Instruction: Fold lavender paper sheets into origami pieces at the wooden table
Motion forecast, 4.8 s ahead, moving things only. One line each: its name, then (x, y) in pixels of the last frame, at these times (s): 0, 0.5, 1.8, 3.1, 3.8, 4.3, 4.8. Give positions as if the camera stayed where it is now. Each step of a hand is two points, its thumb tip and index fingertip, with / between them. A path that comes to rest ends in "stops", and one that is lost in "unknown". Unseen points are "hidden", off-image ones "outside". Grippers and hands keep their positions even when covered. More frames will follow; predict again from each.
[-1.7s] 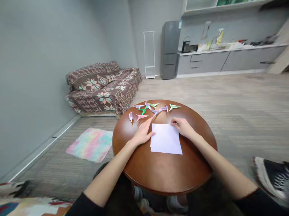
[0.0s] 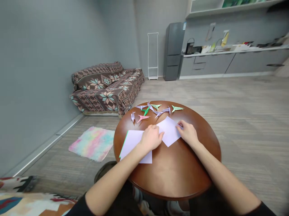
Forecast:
left hand: (163, 132)/(160, 132) (171, 140)/(171, 130) (167, 123)/(165, 121) (164, 122)/(164, 123) (165, 122)/(166, 123) (165, 121)/(166, 123) (162, 120)/(161, 118)
right hand: (177, 126)/(177, 127) (177, 121)/(172, 117) (171, 125)/(172, 121) (161, 131)/(160, 127) (165, 126)/(164, 126) (166, 125)/(167, 128) (166, 124)/(167, 128)

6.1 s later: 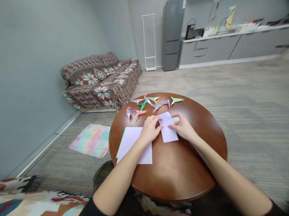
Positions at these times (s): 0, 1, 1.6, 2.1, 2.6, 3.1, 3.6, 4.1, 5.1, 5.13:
left hand: (162, 127)/(163, 121) (164, 131)/(163, 123) (165, 132)/(164, 121) (165, 134)/(164, 122) (168, 142)/(167, 126) stops
right hand: (169, 126)/(172, 118) (170, 130)/(171, 120) (169, 131)/(171, 119) (168, 129)/(172, 119) (171, 136)/(167, 124) (168, 142)/(169, 144) (167, 141)/(170, 144) (167, 141)/(171, 145) (174, 140)/(175, 126) (174, 140)/(175, 126)

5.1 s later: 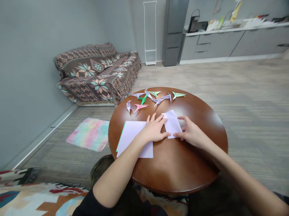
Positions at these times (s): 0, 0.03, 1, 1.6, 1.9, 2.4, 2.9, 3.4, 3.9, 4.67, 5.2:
right hand: (175, 134)/(176, 121) (175, 134)/(176, 121) (175, 126)/(170, 117) (176, 127)/(171, 118) (175, 127)/(172, 118) (173, 128)/(171, 117) (171, 131)/(171, 117) (170, 134)/(171, 117) (172, 133)/(170, 121) (171, 135)/(167, 126) (171, 136)/(168, 125)

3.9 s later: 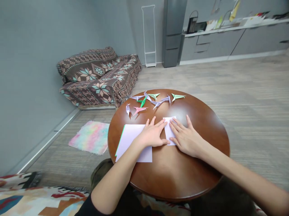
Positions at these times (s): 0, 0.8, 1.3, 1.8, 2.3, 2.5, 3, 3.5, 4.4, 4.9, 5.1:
left hand: (171, 143)/(168, 121) (169, 139)/(168, 122) (169, 136)/(170, 124) (170, 136)/(169, 123) (170, 136)/(170, 124) (170, 136)/(169, 123) (170, 136)/(169, 123) (170, 136)/(169, 123) (172, 142)/(170, 123) stops
right hand: (171, 136)/(169, 124) (171, 138)/(166, 128) (171, 139)/(167, 127) (178, 140)/(177, 129) (176, 130)/(171, 128) (176, 130)/(174, 126) (177, 121)/(175, 119) (179, 125)/(171, 124) (185, 140)/(180, 141) (182, 127)/(178, 129) (181, 123)/(177, 125)

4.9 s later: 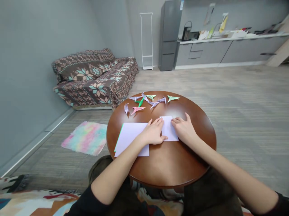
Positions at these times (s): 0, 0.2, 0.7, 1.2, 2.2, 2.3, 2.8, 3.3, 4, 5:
lavender paper sheet: (168, 129) (168, 129) (169, 129) (168, 129) (168, 128) (166, 123) (165, 121) (156, 121) (159, 121) (157, 119)
left hand: (168, 138)/(165, 122) (168, 138)/(166, 121) (167, 137)/(165, 121) (167, 137)/(165, 121) (167, 135)/(163, 120) (166, 131)/(160, 119) (163, 128)/(159, 118) (158, 113)/(163, 110) (157, 111)/(151, 105) (156, 111)/(156, 114)
right hand: (176, 125)/(172, 127) (175, 121)/(171, 124) (175, 120)/(172, 124) (178, 140)/(176, 141) (169, 117)/(169, 117) (167, 116)/(168, 112) (166, 119)/(168, 115) (159, 117)/(165, 118) (162, 117)/(160, 121) (160, 116)/(162, 120)

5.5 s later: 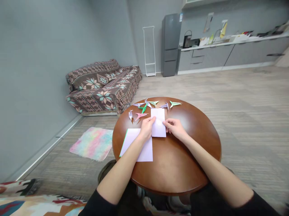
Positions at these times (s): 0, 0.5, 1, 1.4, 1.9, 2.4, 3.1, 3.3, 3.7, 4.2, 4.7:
lavender paper sheet: (158, 122) (161, 120) (162, 125) (161, 122) (163, 125) (162, 124) (158, 119) (162, 121) (165, 120) (160, 121) (158, 125)
left hand: (158, 116)/(159, 119) (164, 125)/(161, 120) (162, 118)/(167, 126) (158, 116)/(167, 119) (164, 121)/(165, 119) (163, 121)/(163, 118) (161, 121)/(157, 115) (164, 123)/(159, 117) (160, 122)/(160, 120) (150, 112)/(152, 113) (159, 118)/(156, 117)
right hand: (162, 122)/(164, 128) (165, 119)/(166, 124) (164, 120)/(163, 124) (170, 116)/(170, 120) (159, 127)/(164, 119) (160, 126)/(163, 118) (164, 123)/(166, 118) (163, 123)/(164, 118) (168, 118)/(167, 119) (169, 125)/(161, 118) (164, 120)/(160, 121)

